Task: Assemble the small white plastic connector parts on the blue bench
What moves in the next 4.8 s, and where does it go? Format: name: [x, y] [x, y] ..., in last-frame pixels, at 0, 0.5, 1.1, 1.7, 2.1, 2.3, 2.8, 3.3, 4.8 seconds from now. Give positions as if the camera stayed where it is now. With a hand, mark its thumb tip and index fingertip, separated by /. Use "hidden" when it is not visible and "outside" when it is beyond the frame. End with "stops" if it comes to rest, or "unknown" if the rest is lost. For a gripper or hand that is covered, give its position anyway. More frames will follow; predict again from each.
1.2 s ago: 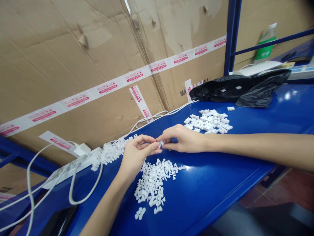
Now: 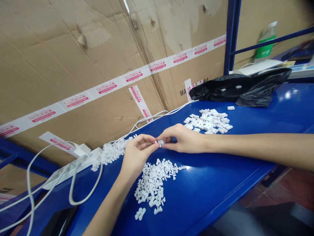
small white plastic lever: hidden hidden hidden hidden hidden hidden [161, 147] [159, 145] [158, 140]
left hand: [162, 145]/[155, 141] [161, 144]/[154, 141] [164, 146]/[156, 142] [163, 144]/[154, 141] [160, 141]/[151, 139] [159, 140]/[155, 135] [158, 146]/[160, 142] [159, 146]/[160, 148] [156, 142]/[158, 146]
right hand: [162, 146]/[157, 146] [164, 146]/[159, 147] [165, 147]/[157, 147] [161, 147]/[156, 146] [161, 149]/[160, 144] [161, 148]/[161, 143] [166, 146]/[166, 143] [166, 144]/[162, 142] [162, 143]/[159, 141]

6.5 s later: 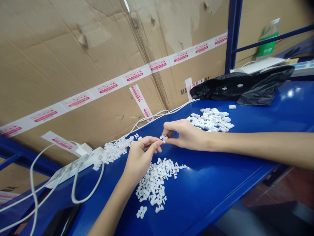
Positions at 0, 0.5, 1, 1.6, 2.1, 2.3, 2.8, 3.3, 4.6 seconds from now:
left hand: [162, 141]/[163, 146] [162, 140]/[164, 145] [162, 140]/[163, 144] [163, 141]/[162, 144] [164, 143]/[164, 148] [164, 143]/[164, 148] [163, 143]/[163, 147] [161, 142]/[159, 137] [107, 153]/[106, 147]
right hand: [165, 140]/[168, 140] [165, 139]/[168, 141] [164, 138]/[168, 140] [164, 141]/[168, 142] [165, 142]/[169, 143] [165, 142]/[170, 144] [164, 143]/[171, 144] [163, 143]/[162, 144] [168, 129]/[170, 131]

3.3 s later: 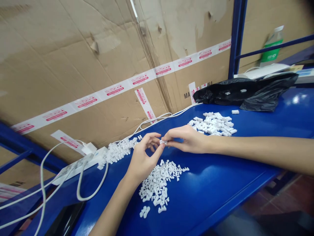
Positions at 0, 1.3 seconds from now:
left hand: [164, 144]/[162, 139] [111, 153]/[110, 147]
right hand: [166, 145]/[165, 146] [171, 132]/[173, 133]

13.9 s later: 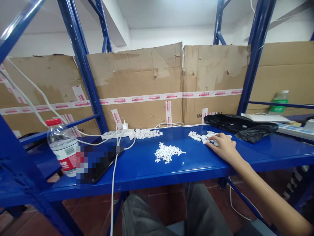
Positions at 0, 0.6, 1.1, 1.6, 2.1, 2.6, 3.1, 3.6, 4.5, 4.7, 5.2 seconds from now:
white plastic connector housing: hidden [206, 141] [196, 154] [158, 155] [158, 153] [157, 154] [157, 154] [157, 156] stops
left hand: [142, 183]/[140, 161] [156, 160]/[156, 158] [156, 158]/[157, 160] [148, 153]/[147, 152] [154, 153]/[153, 152] [155, 154]/[155, 152] [156, 155]/[154, 155] stops
right hand: [206, 142]/[207, 141] [206, 141]/[207, 142] [195, 157]/[195, 156] [158, 159]/[156, 157] [157, 156]/[154, 153] [157, 156]/[156, 159] [159, 156]/[153, 156] [160, 156]/[154, 155] [159, 157]/[154, 158] stops

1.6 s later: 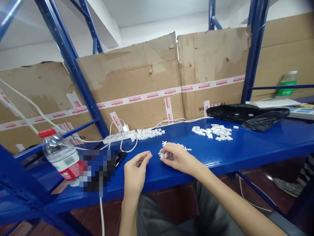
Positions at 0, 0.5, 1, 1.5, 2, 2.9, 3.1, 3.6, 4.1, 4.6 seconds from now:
left hand: [152, 155]/[150, 153] [158, 154]/[157, 153] [159, 155]/[158, 152] [160, 156]/[158, 156] [160, 156]/[160, 156] stops

